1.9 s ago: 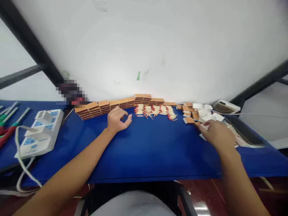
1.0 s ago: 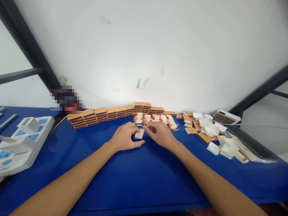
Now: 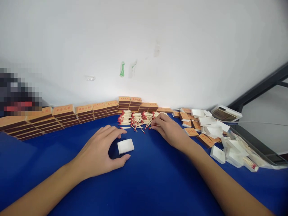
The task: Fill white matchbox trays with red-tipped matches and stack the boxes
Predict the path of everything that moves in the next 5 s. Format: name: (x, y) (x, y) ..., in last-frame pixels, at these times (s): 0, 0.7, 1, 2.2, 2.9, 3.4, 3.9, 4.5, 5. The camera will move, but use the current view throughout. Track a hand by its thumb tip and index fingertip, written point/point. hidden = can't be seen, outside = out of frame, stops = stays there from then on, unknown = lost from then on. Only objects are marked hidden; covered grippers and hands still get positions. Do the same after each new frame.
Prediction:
white matchbox tray: (126, 146) (126, 146) (129, 145) (130, 145) (134, 147) stops
red-tipped match: hidden (156, 133) (153, 135) (144, 139) (134, 151) stops
left hand: (127, 154)/(127, 135) (123, 156)/(121, 145) (127, 152)/(126, 145) (128, 151)/(126, 141) (129, 152)/(131, 144) stops
right hand: (153, 126)/(152, 128) (158, 134)/(165, 136) (156, 135)/(160, 138) (148, 137)/(150, 141) (141, 145)/(140, 147) (148, 138)/(150, 140) (155, 130)/(156, 132) (153, 130)/(151, 131) (154, 132)/(156, 131)

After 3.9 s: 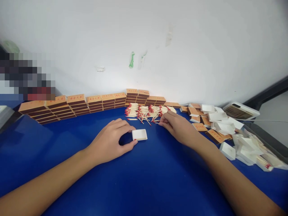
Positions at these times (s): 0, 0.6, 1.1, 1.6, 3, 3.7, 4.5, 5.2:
red-tipped match: hidden (156, 122) (156, 124) (156, 124) (154, 125) (141, 136) stops
right hand: (161, 122)/(162, 124) (159, 121)/(157, 122) (161, 123)/(162, 122) (167, 120)/(170, 124) (158, 122)/(159, 125) (143, 134)/(145, 136) (150, 123)/(153, 124) (157, 119)/(156, 121)

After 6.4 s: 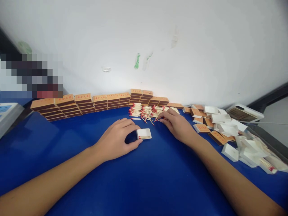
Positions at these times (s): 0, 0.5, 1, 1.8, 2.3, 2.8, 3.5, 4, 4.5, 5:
red-tipped match: (158, 120) (157, 120) (158, 120) (157, 123) (145, 133) (145, 136) (145, 136) (145, 136) hidden hidden
red-tipped match: hidden hidden hidden hidden hidden (152, 122) (153, 125) (156, 129) stops
right hand: (162, 119)/(158, 119) (162, 119)/(159, 121) (162, 119)/(159, 121) (159, 121)/(159, 124) (148, 132)/(147, 135) (157, 121)/(158, 123) (159, 126)/(155, 126) (171, 120)/(170, 121) (157, 125)/(163, 131) (160, 126)/(160, 130)

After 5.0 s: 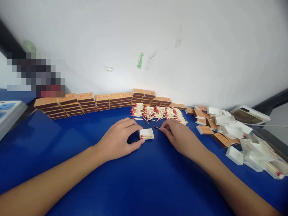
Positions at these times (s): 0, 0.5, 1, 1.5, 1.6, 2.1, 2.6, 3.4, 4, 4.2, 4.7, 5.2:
red-tipped match: (158, 128) (146, 133) hidden hidden hidden hidden hidden hidden hidden hidden hidden hidden
red-tipped match: hidden hidden (159, 119) (159, 119) (159, 119) (158, 121) (159, 120) (155, 125) (146, 133) (146, 133) (149, 133) (150, 133)
right hand: (162, 127)/(163, 130) (151, 132)/(150, 134) (165, 118)/(164, 119) (165, 119)/(164, 121) (164, 119)/(162, 121) (160, 121)/(157, 123) (160, 120)/(157, 121) (157, 123)/(156, 125) (149, 132)/(147, 134) (146, 133)/(146, 134) (151, 134)/(155, 135) (153, 134)/(156, 138)

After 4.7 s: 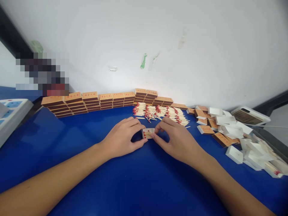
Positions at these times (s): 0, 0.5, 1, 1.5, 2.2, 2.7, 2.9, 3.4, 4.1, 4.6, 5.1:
red-tipped match: hidden hidden (169, 125) (170, 126) (152, 130) hidden hidden hidden hidden hidden hidden
right hand: (153, 132)/(157, 134) (156, 133)/(158, 137) (169, 124)/(173, 128) (173, 125)/(175, 128) (157, 130)/(157, 132) (158, 125)/(159, 128) (164, 121)/(164, 123) (161, 118)/(164, 121) (163, 122)/(165, 125) (162, 122)/(164, 125) (161, 123)/(162, 126)

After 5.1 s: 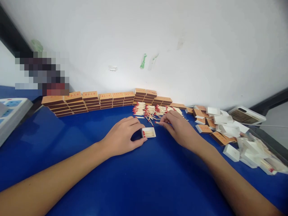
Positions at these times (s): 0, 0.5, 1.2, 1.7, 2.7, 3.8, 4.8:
red-tipped match: (158, 123) (149, 131) hidden hidden hidden hidden hidden
red-tipped match: hidden hidden (153, 122) (157, 127) (167, 123) (149, 132) hidden
right hand: (161, 122)/(162, 125) (153, 127)/(153, 128) (157, 123)/(156, 125) (165, 120)/(161, 121) (171, 123)/(172, 124) (153, 132)/(152, 135) (164, 119)/(164, 121)

